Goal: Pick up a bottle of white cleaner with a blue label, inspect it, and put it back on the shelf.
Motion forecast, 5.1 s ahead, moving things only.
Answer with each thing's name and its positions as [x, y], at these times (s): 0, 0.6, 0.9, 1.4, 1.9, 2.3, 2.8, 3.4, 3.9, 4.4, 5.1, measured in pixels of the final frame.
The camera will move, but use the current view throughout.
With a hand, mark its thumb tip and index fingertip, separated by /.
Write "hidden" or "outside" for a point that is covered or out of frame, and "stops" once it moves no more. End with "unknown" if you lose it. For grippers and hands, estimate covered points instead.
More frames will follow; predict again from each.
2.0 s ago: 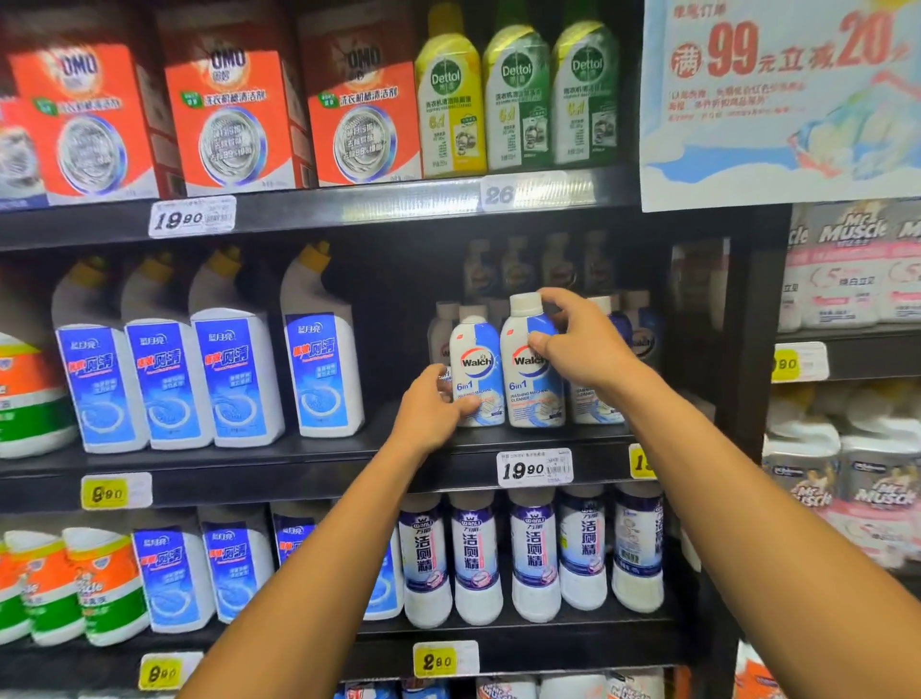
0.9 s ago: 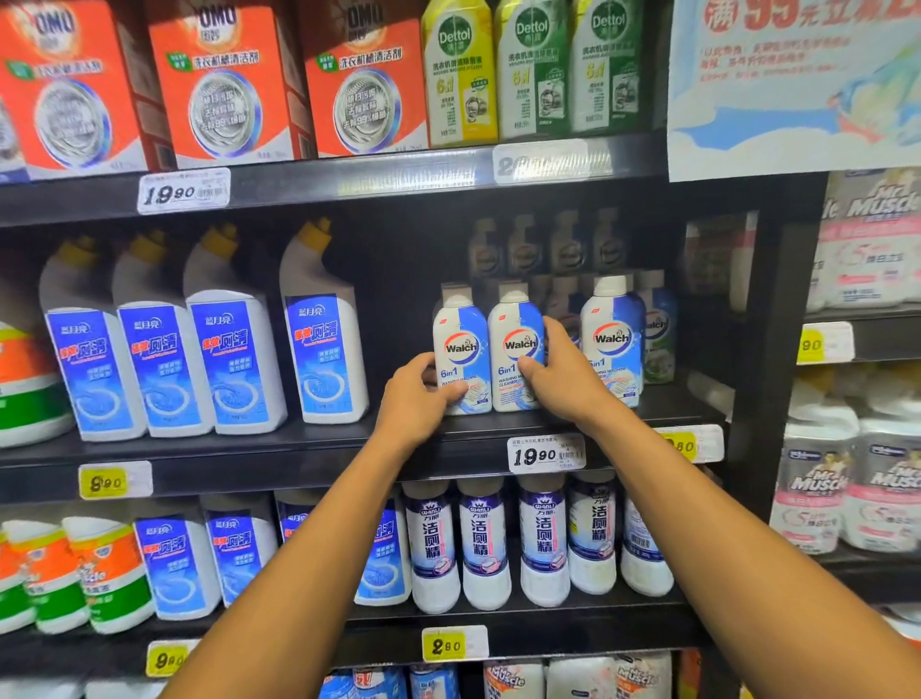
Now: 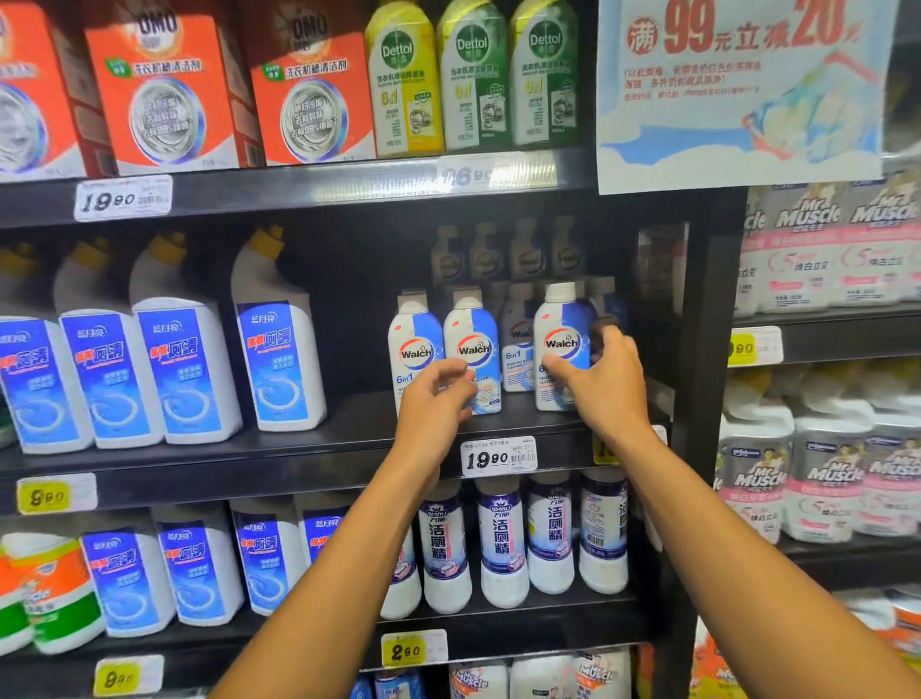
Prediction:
white and blue Walch cleaner bottle: [563, 349] [519, 374] [481, 410] [436, 465] [415, 512] [433, 573] [507, 636] [585, 657] [560, 649] [487, 653] [464, 631]
left hand: [473, 383]/[475, 369] [520, 443]/[494, 385] [481, 486]/[465, 428] [424, 536]/[422, 481] [390, 602]/[384, 528] [398, 656]/[419, 613] outside/[487, 652] outside/[532, 698] outside outside outside/[414, 639]
right hand: [544, 359]/[586, 334] [503, 379]/[526, 338] [502, 384]/[497, 373] [457, 438]/[452, 410] [436, 494]/[426, 461] [463, 545]/[453, 521] [550, 644]/[534, 570] [639, 656]/[580, 605] [593, 628]/[522, 621] [531, 621]/[491, 596] [503, 586]/[476, 562]

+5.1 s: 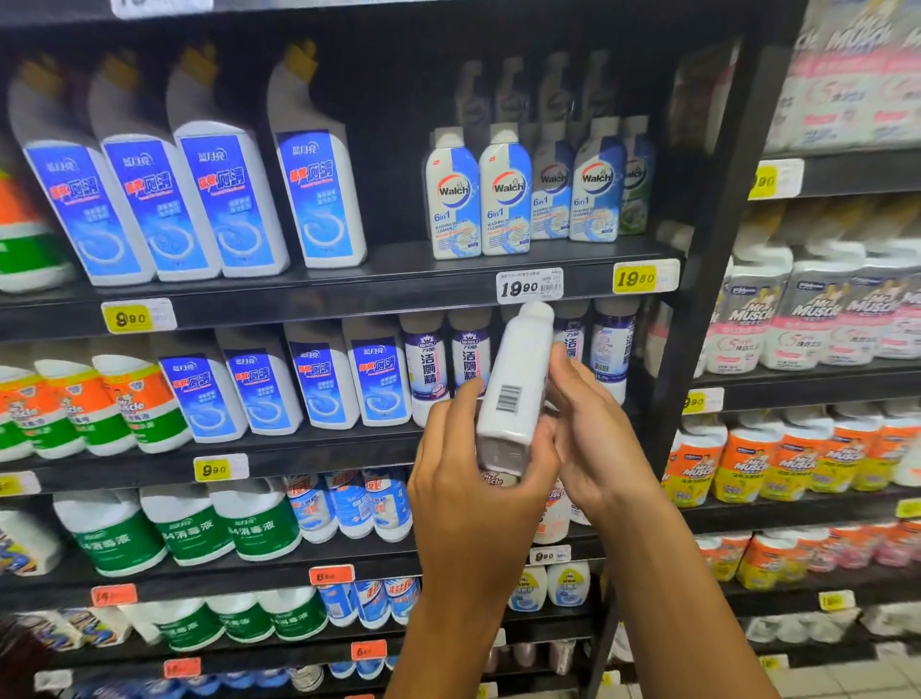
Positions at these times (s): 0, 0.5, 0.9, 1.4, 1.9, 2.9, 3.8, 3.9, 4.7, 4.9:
white and blue Walch cleaner bottle: [515, 389] [515, 365] [502, 362] [499, 358] [480, 355] [494, 319] [493, 308] [481, 300] [589, 203] [592, 176]
left hand: [541, 428]/[489, 374] [541, 413]/[503, 364] [499, 415]/[476, 378] [507, 421]/[472, 368] [494, 407]/[452, 358] [526, 406]/[472, 343] [496, 367]/[473, 320] [500, 370]/[458, 316] [564, 279]/[555, 219] [461, 212]/[435, 176]
right hand: [551, 350]/[521, 348] [548, 335]/[539, 302] [529, 357]/[519, 321] [506, 373]/[501, 305] [495, 381]/[486, 297] [524, 289]/[519, 265] [523, 271]/[516, 248] [523, 270]/[505, 255] [596, 207]/[597, 180] [600, 179]/[599, 162]

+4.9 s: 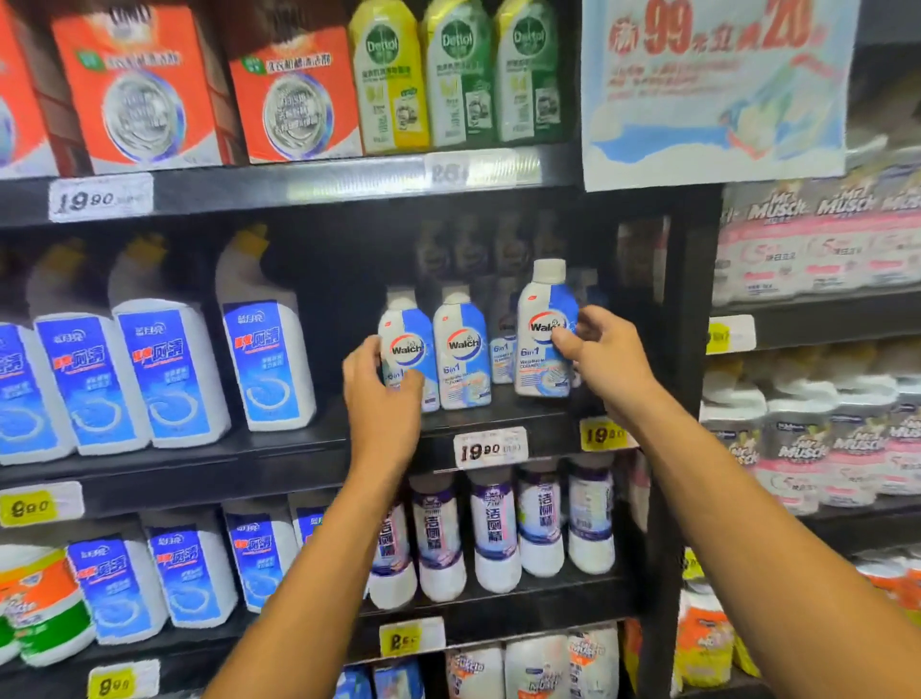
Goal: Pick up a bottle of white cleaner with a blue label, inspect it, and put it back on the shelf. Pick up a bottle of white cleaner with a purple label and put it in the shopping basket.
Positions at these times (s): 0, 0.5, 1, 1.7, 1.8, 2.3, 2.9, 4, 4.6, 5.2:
white and blue Walch cleaner bottle: [547, 331] [513, 345] stops
white cleaner bottle with purple label and blue cap: [390, 546] [390, 546] [390, 546] [390, 546] [390, 546] [390, 546] [390, 546] [372, 561] [352, 696] outside
left hand: [412, 375]/[386, 338] [400, 369]/[399, 353] [399, 365]/[393, 351] [396, 366]/[375, 351] [393, 367]/[373, 350] [375, 402]/[372, 386] [296, 662]/[309, 643] [368, 653]/[361, 595] outside outside
right hand: [554, 336]/[553, 318] [523, 341]/[524, 323] [522, 339]/[534, 322] [527, 337]/[545, 326] [529, 338]/[546, 324] [536, 348]/[546, 334] [397, 542]/[400, 514] [342, 537]/[385, 562] [350, 620]/[344, 632] outside

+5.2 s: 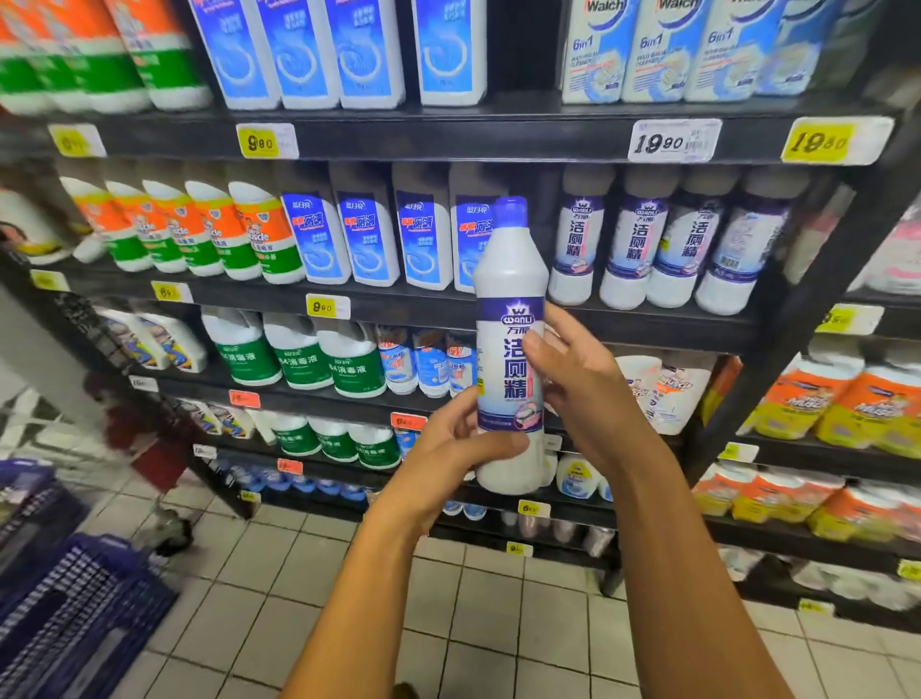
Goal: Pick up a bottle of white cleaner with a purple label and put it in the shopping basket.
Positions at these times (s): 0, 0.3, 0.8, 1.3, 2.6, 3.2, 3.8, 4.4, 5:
white cleaner bottle with purple label and blue cap: [511, 350] [515, 360] [505, 362] [490, 363] [451, 214] [491, 211] [383, 333] outside outside
left hand: [521, 445]/[527, 399] [526, 465]/[526, 406] [505, 401]/[528, 404] [471, 341]/[515, 376] [435, 386]/[451, 289] [479, 409]/[499, 296] [398, 423]/[396, 369] outside outside
right hand: [521, 338]/[516, 300] [522, 361]/[519, 309] [516, 312]/[507, 315] [498, 294]/[481, 325] [445, 142]/[443, 161] [494, 151]/[492, 141] [366, 310]/[383, 275] outside outside

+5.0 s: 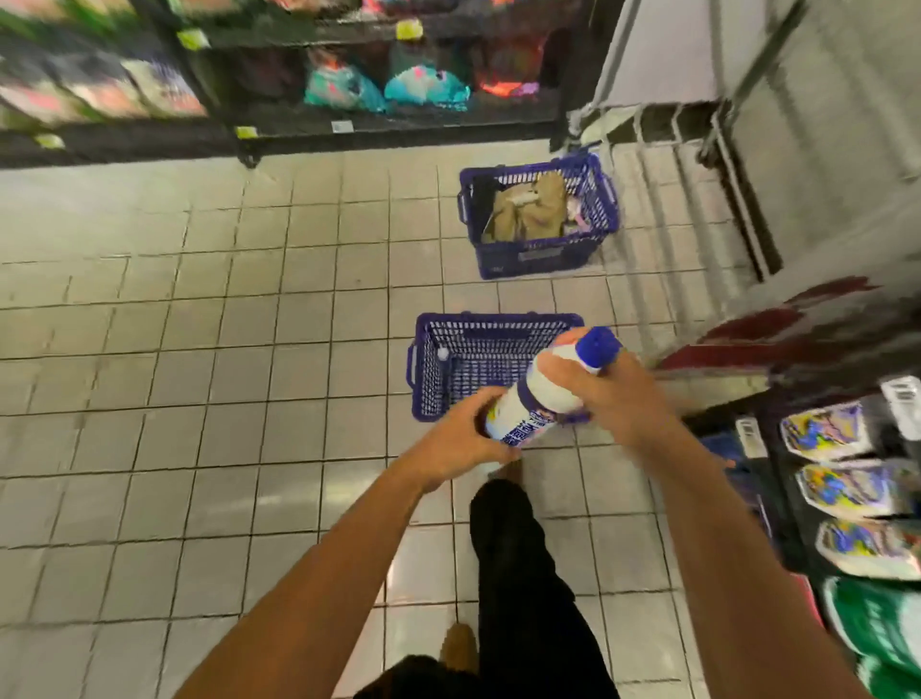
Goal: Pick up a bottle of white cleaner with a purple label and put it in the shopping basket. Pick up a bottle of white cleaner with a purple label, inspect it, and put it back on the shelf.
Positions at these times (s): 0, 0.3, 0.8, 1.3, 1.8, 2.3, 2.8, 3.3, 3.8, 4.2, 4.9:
white cleaner bottle with purple label and blue cap: [545, 391] [498, 326] [469, 344] [459, 343] [458, 343] [458, 343] hidden hidden hidden hidden hidden
left hand: [518, 463]/[520, 403] [491, 353]/[486, 328] [445, 359]/[445, 360] [445, 366]/[446, 362] [442, 357]/[444, 355] [473, 362]/[480, 351] outside unknown
right hand: [534, 370]/[543, 354] [486, 312]/[494, 296] [461, 342]/[472, 334] [451, 342]/[460, 334] [468, 350]/[484, 339] [585, 423]/[592, 414] outside unknown

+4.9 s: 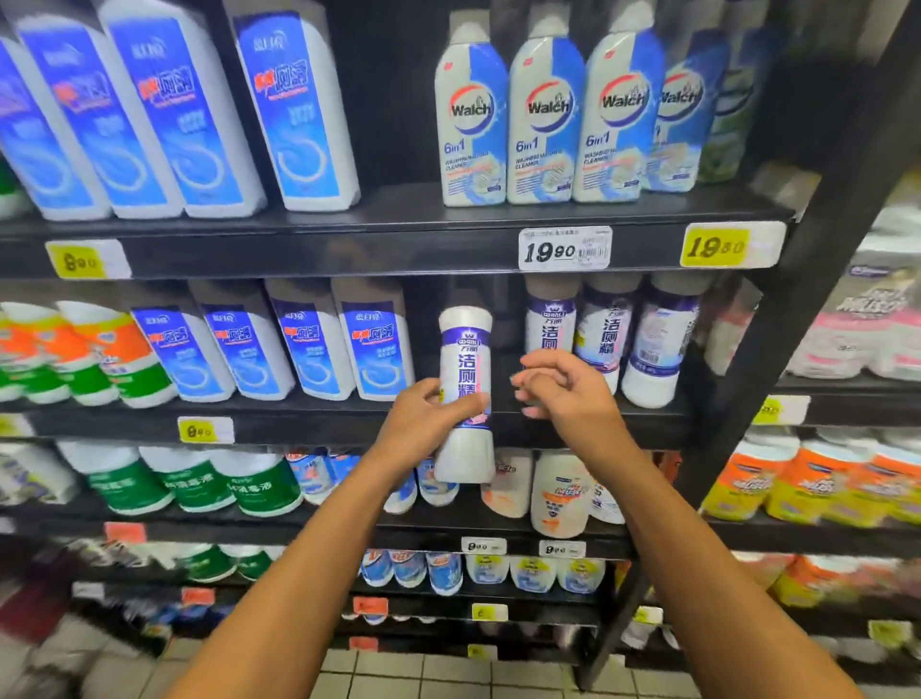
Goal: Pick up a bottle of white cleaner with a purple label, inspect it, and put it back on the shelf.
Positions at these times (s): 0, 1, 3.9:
white cleaner bottle with purple label and blue cap: [465, 392] [419, 451] [488, 483]
left hand: [485, 403]/[469, 396] [409, 534]/[426, 494] [468, 536]/[537, 577]
right hand: [523, 376]/[516, 365] [387, 358]/[399, 358] [510, 393]/[475, 411]

